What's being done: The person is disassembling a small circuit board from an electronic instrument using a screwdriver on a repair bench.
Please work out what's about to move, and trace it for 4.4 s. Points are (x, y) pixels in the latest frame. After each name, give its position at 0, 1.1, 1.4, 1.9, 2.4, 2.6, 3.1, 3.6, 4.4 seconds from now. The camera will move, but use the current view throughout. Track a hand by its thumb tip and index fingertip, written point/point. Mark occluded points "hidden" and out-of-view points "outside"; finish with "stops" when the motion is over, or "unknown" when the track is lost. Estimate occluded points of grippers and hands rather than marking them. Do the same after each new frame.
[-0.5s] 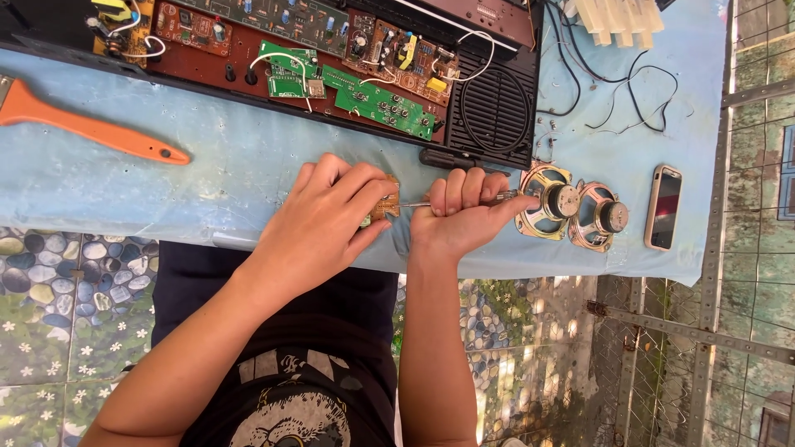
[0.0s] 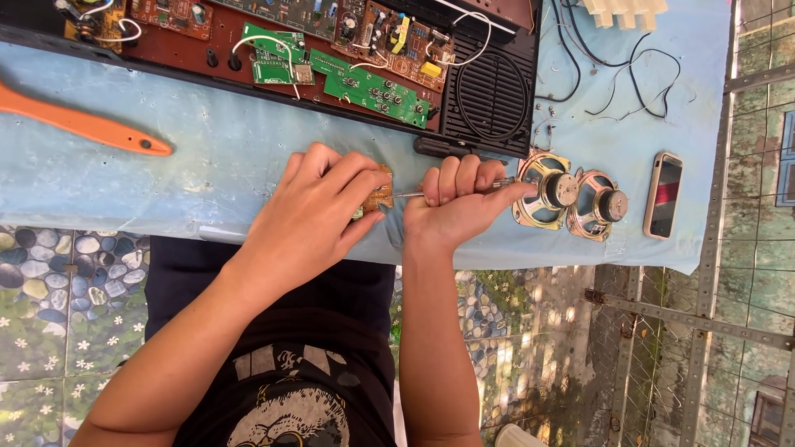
right hand: (537, 192)/(477, 190) (535, 192)/(474, 189) (532, 193)/(471, 190) (534, 208)/(474, 202) stops

